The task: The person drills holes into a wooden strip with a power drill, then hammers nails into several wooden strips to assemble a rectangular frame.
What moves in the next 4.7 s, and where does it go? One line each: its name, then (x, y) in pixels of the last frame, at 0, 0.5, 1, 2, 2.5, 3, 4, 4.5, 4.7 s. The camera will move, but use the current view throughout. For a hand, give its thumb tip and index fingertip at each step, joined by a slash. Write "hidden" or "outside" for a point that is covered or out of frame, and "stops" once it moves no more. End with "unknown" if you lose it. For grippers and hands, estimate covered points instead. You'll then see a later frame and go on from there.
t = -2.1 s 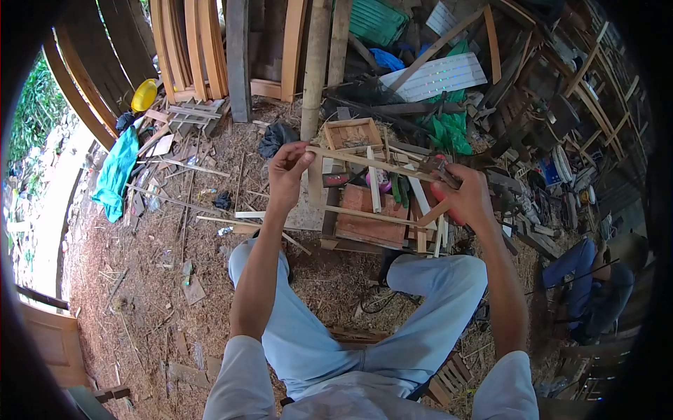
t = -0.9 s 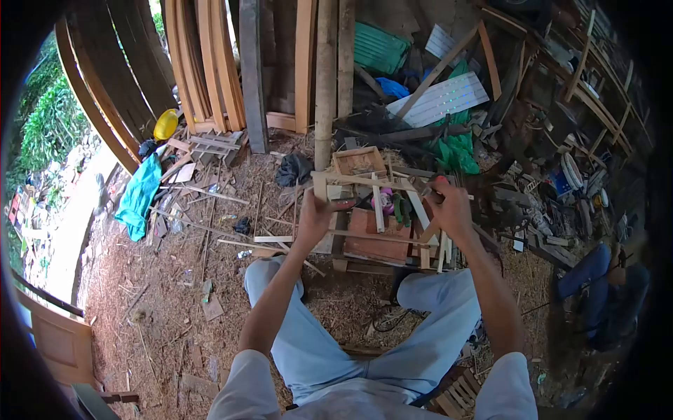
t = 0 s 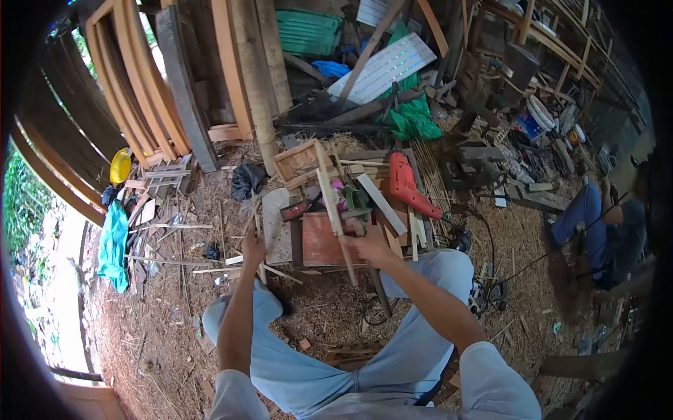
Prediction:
red power drill: (405, 185) (405, 185) (405, 185) (403, 179) (405, 176) (453, 142) (326, 210) stops
wooden-handled hammer: (375, 278) (369, 274) (388, 252) (315, 187) stops
long thin wooden strip: (334, 218) (332, 217) (300, 154) (287, 230) (282, 235) (264, 257) (269, 252) stops
partial wooden frame: (259, 247) (265, 271) stops
left hand: (262, 233)/(258, 226) (279, 193)/(276, 191) (309, 144)/(313, 148) (325, 204)/(324, 202) (321, 212)/(323, 204) (313, 246)/(314, 234) (317, 243)/(318, 237) stops
right hand: (340, 234)/(343, 229) (333, 242)/(339, 235) (355, 199)/(358, 196) (418, 209)/(421, 188) (417, 196)/(418, 168) (462, 154)/(460, 142) (352, 226)/(348, 196) stops

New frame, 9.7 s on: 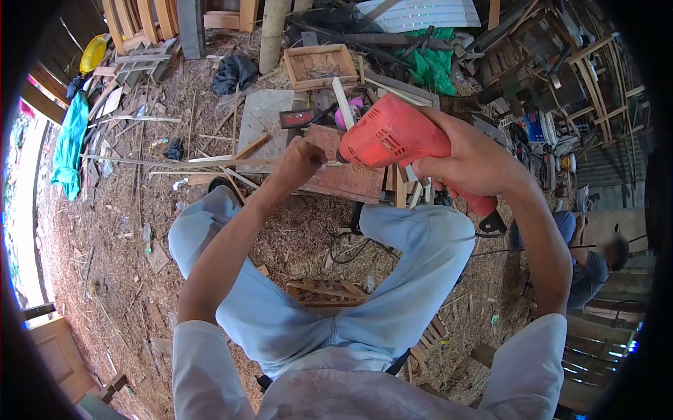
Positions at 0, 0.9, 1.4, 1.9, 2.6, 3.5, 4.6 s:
red power drill: (396, 135) (392, 150) (392, 146) (388, 159) (381, 151) stops
right hand: (421, 171)/(409, 122) (415, 183)/(400, 129) (415, 177)/(405, 119) (412, 189)/(404, 136) (405, 182)/(388, 131) (410, 176)/(390, 126) (403, 174)/(384, 123)

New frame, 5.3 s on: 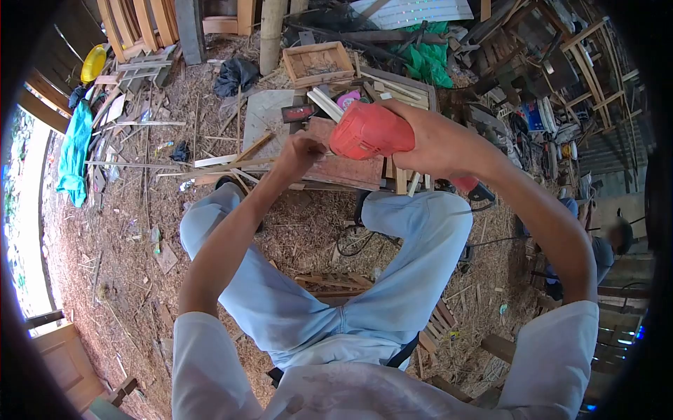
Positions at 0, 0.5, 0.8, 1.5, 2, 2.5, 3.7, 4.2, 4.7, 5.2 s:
red power drill: (375, 131) (373, 128) (375, 126) (480, 103) (429, 116) (420, 114) (428, 112) stops
wooden-handled hammer: (370, 92) (370, 92) (370, 92) (370, 92) (370, 92) (370, 92) (370, 92) (398, 112) (415, 105) (412, 94)
long thin wooden strip: (258, 162) (255, 148) (253, 154) (270, 166) (271, 156) (267, 152) (266, 154) (242, 151) (257, 146) (211, 164)
left hand: (319, 152)/(325, 144) (319, 149)/(321, 144) (320, 150)/(324, 146) (327, 151)/(329, 143) (327, 147)/(331, 133) (330, 155)/(337, 144) (324, 146)/(327, 133) (301, 130)/(301, 117) (318, 131)/(320, 118) (274, 109)/(271, 99)
right hand: (400, 153)/(381, 109) (396, 152)/(379, 111) (395, 151)/(376, 110) (477, 136)/(483, 86) (443, 136)/(431, 113) (431, 146)/(429, 113) (422, 119)/(438, 113) (395, 133)/(400, 120) (400, 140)/(415, 129) (399, 124)/(413, 117)

